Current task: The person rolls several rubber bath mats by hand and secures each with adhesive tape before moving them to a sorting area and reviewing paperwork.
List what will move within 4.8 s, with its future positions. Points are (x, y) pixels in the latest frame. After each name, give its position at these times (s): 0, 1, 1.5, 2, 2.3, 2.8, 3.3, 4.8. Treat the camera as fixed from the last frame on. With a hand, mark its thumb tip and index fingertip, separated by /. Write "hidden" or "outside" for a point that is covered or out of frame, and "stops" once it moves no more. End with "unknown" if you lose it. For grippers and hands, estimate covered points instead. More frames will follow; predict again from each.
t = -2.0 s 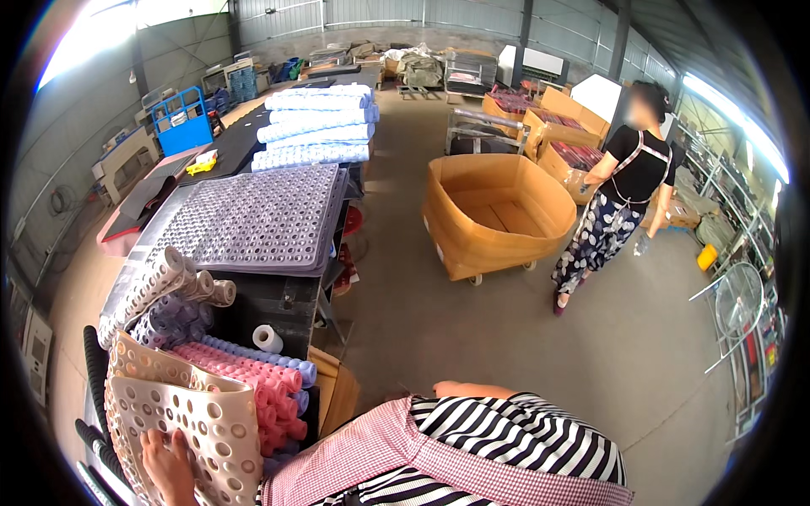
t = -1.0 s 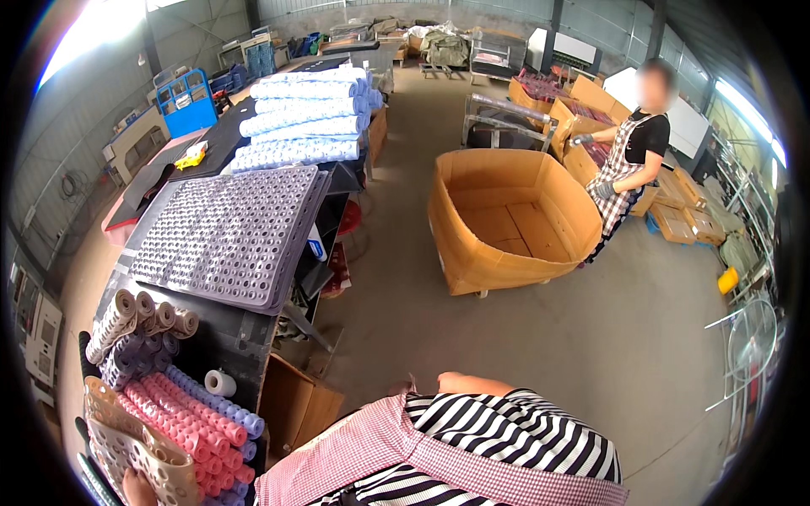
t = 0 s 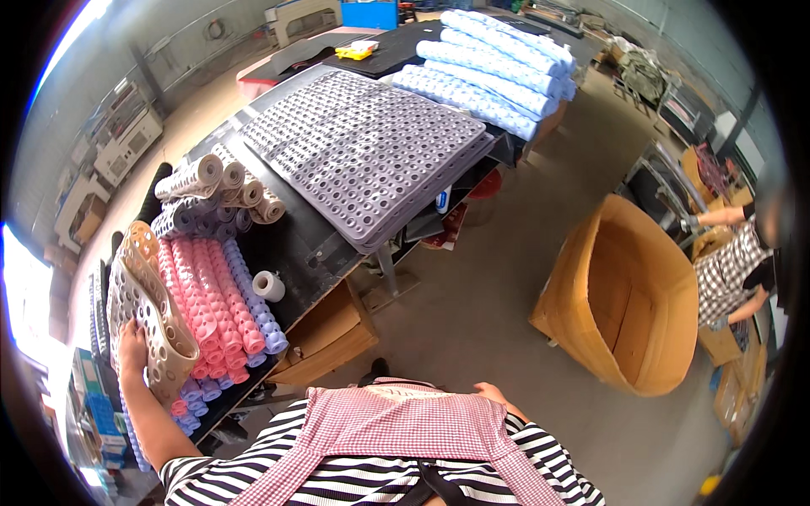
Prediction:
left hand: (138, 330)/(132, 320) (140, 333)/(134, 323) (206, 302)/(212, 262) (449, 165)/(449, 143) (489, 154)/(490, 136) (449, 172)/(436, 154) (376, 195)/(373, 180) (480, 57)/(467, 76)
right hand: (470, 396)/(475, 387) (242, 294)/(230, 286) (332, 248)/(323, 242) (494, 208)/(486, 204) (525, 204)/(518, 202) (493, 195)/(485, 194) (455, 170)/(447, 168) (534, 57)/(538, 48)

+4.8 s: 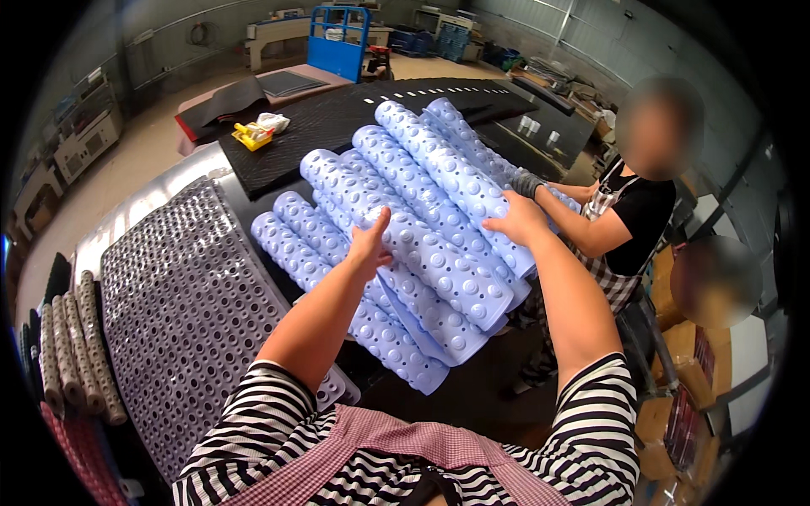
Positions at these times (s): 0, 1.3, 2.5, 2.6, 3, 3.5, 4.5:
bunch of rolled light blue mats: (424, 234) (393, 241) (631, 496) outside outside hidden hidden
left hand: (388, 211)/(368, 230) (351, 245)/(374, 250) (585, 482)/(588, 476) outside/(621, 493) (566, 497)/(575, 481) (364, 341)/(366, 324) (394, 317)/(406, 300)
right hand: (487, 227)/(503, 198) (434, 231)/(463, 204) outside outside outside (479, 406)/(485, 384) (441, 321)/(474, 284)

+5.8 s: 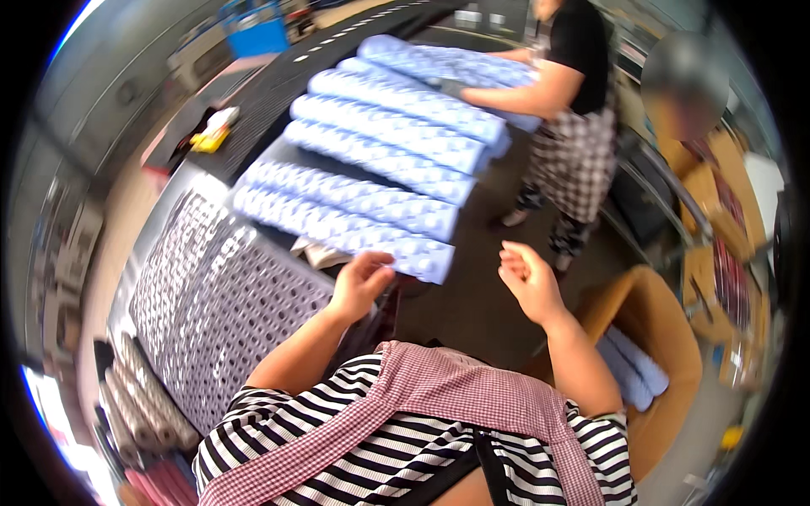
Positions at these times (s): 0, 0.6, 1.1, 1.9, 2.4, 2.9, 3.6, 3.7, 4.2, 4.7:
bunch of rolled light blue mats: (346, 218) (327, 222) (433, 107) (696, 438) (708, 415) (678, 389) hidden hidden hidden hidden
bunch of rolled light blue mats: (386, 145) (386, 145) (386, 145) (386, 145) (386, 145) (386, 145) (386, 145) (386, 145) (382, 154) (374, 167)
white cloth rag: (319, 254) hidden hidden (602, 445) (735, 368) (605, 367) (292, 199) (278, 197) stops
left hand: (386, 273)/(386, 259) (324, 241)/(329, 243) (421, 279)/(430, 234) (667, 395)/(662, 404) (722, 392)/(723, 372) (606, 374)/(607, 366) (311, 224)/(298, 222) (329, 222)/(326, 216) (373, 159)/(374, 174) (377, 196)/(403, 188)
right hand: (499, 273)/(504, 249) (364, 230)/(374, 203) (481, 315)/(518, 259) (598, 458)/(624, 432) (668, 418)/(668, 419) (566, 432)/(559, 439) (484, 298)/(480, 278) (462, 259)/(460, 241) (438, 165)/(452, 127) (465, 251)/(478, 209)

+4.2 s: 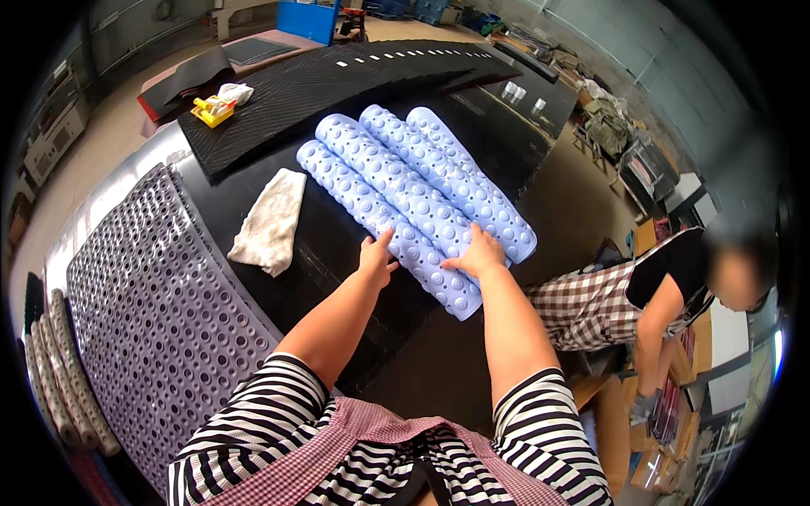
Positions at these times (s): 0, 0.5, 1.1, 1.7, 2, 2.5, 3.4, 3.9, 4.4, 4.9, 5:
bunch of rolled light blue mats: (395, 218) (389, 242) (636, 415) (589, 465) (589, 465) hidden hidden hidden hidden hidden hidden
left hand: (389, 227)/(378, 237) (387, 286)/(412, 281) (647, 454)/(661, 424) (469, 453)/(480, 435) (424, 447)/(437, 420) (325, 421)/(326, 386) unknown
right hand: (453, 263)/(482, 226) (459, 379)/(490, 347) (575, 471)/(587, 479) (497, 457)/(504, 445) (467, 417)/(473, 397) (380, 381)/(374, 365) (348, 335)/(343, 327) outside unknown

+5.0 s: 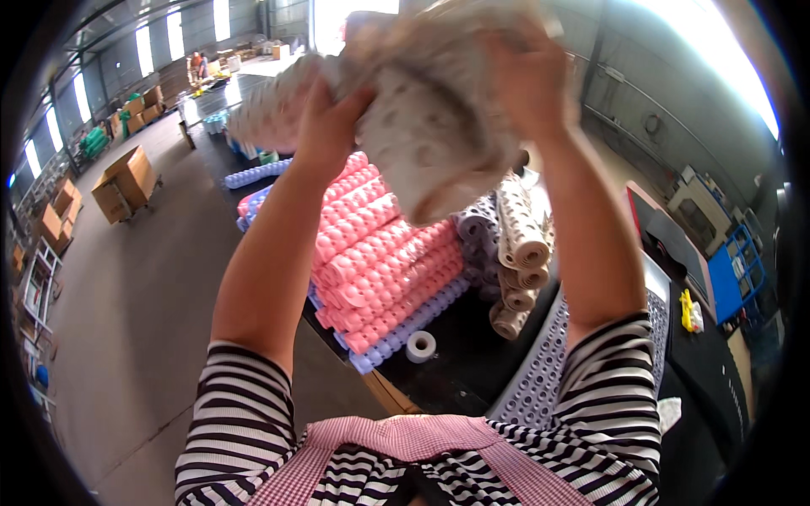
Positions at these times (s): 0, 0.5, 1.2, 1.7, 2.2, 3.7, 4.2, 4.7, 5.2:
folded beige perforated bath mats: (411, 114) (644, 263) (607, 333) stops
bunch of rolled pink mats: (380, 253) (380, 253) (384, 243) (389, 235) (371, 242) (265, 352) (168, 469) hidden hidden
left hand: (373, 93)/(361, 74) (586, 293)/(583, 242) (361, 203)/(353, 208) (364, 225)/(380, 210) (322, 229)/(361, 236) (317, 462)/(205, 374) outside unknown
right hand: (488, 39)/(500, 42) (660, 364)/(674, 365) (416, 262)/(450, 265) (430, 234)/(423, 239) (408, 249)/(406, 240) (321, 323)/(313, 265) (169, 447)/(139, 427) unknown

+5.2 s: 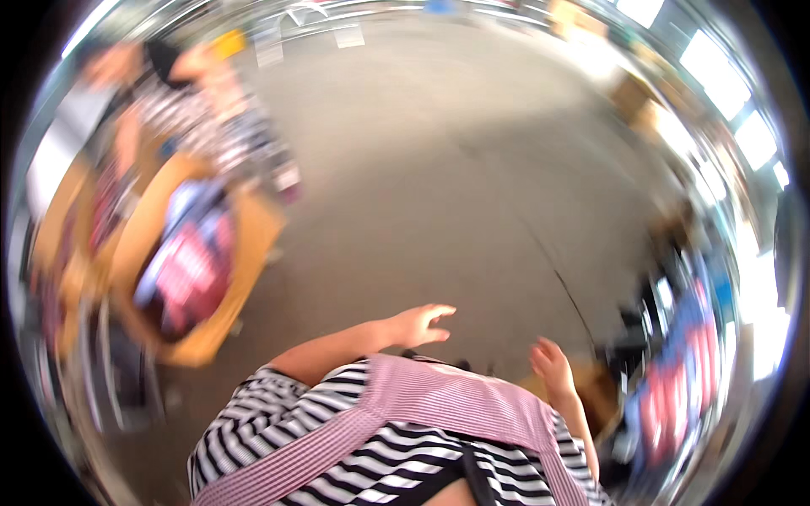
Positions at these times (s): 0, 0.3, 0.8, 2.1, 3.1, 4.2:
bunch of rolled pink mats: hidden (643, 397) (643, 406) (635, 415) (644, 434) (561, 197)
left hand: (445, 338)/(452, 312) (481, 342)/(500, 329) (638, 389)/(657, 363) (634, 413)/(635, 385) (617, 452)/(641, 417) (527, 263)/(517, 197)
right hand: (535, 352)/(538, 340) (568, 409)/(577, 397) (619, 426)/(613, 422) (626, 424)/(613, 419) (629, 461)/(630, 434) (570, 233)/(577, 215)

